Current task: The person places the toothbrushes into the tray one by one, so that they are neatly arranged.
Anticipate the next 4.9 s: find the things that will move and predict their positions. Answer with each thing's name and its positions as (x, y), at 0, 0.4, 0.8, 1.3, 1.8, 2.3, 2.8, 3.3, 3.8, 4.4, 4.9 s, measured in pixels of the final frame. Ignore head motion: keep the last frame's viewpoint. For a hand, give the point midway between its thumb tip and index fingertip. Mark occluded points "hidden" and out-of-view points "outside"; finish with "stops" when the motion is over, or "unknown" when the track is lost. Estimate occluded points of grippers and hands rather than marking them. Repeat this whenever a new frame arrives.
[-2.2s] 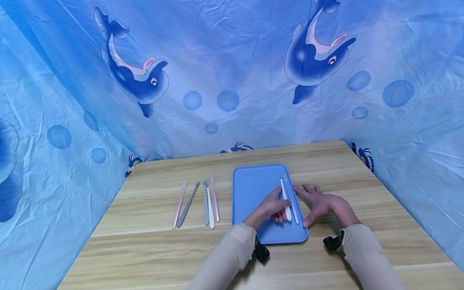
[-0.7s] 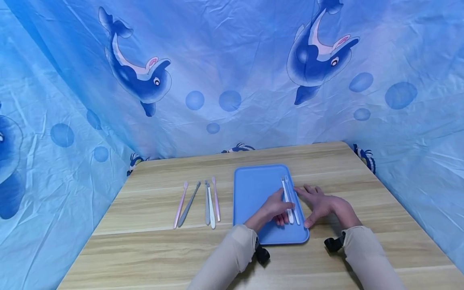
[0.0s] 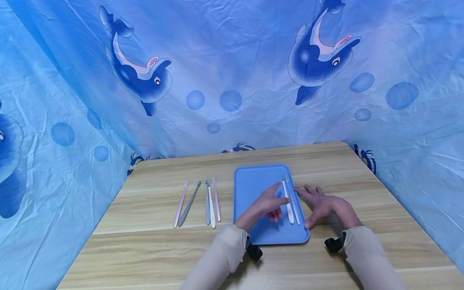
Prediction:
left hand: (282, 192) (278, 189) (269, 186) (257, 181) (244, 180) (230, 178) (217, 177) (207, 177) (194, 180) (180, 184) (174, 190)

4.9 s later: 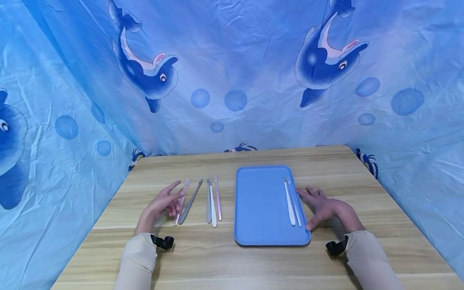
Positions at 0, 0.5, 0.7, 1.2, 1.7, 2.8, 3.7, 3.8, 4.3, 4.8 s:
pink toothbrush: (182, 203) (182, 203) (182, 203) (182, 202) (182, 202) (179, 202) (179, 195) (180, 194) (184, 191) (186, 187)
left hand: (176, 188) (173, 192) (174, 193) (176, 197) (177, 197) (176, 197) (176, 190) (176, 189) (179, 185) (181, 181)

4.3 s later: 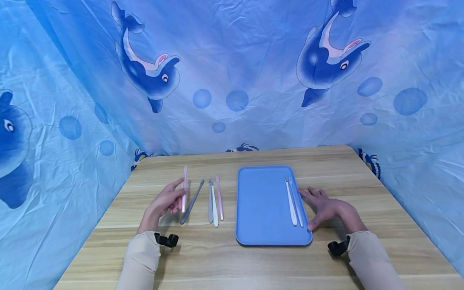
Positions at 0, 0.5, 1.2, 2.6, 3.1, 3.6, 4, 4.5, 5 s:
pink toothbrush: (185, 189) (187, 186) (192, 182) (205, 178) (211, 177) (217, 176) (225, 176) (237, 178) (247, 180)
left hand: (180, 185) (182, 181) (187, 176) (202, 173) (208, 171) (215, 171) (222, 171) (235, 173) (245, 174)

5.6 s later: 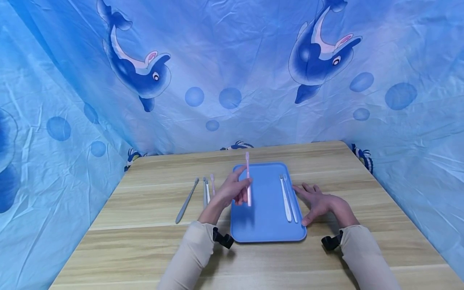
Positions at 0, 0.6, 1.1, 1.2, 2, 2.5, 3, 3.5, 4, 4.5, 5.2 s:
pink toothbrush: (249, 180) (256, 183) (264, 186) (265, 188) (274, 193) (278, 195) stops
left hand: (246, 173) (255, 176) (263, 180) (264, 180) (273, 187) (278, 190) stops

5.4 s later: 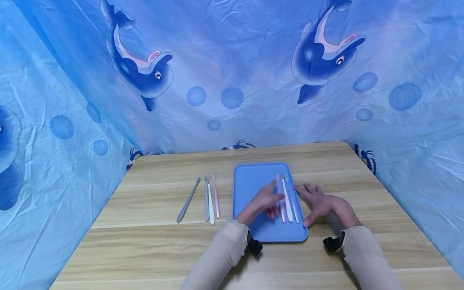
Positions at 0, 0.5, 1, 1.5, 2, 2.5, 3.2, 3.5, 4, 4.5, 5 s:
left hand: (277, 188) (271, 180) (262, 175) (244, 170) (225, 167) (212, 167) (195, 169) (188, 173) (182, 179) (179, 185) (181, 191)

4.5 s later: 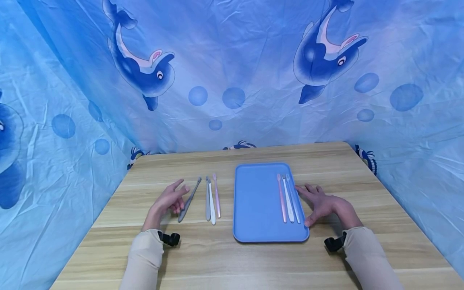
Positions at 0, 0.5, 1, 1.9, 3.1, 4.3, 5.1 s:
gray toothbrush: (191, 200) (189, 200) (188, 200) (190, 200) (189, 199) (203, 190) (225, 189)
left hand: (180, 185) (183, 191) (183, 192) (182, 197) (186, 194) (199, 185) (222, 185)

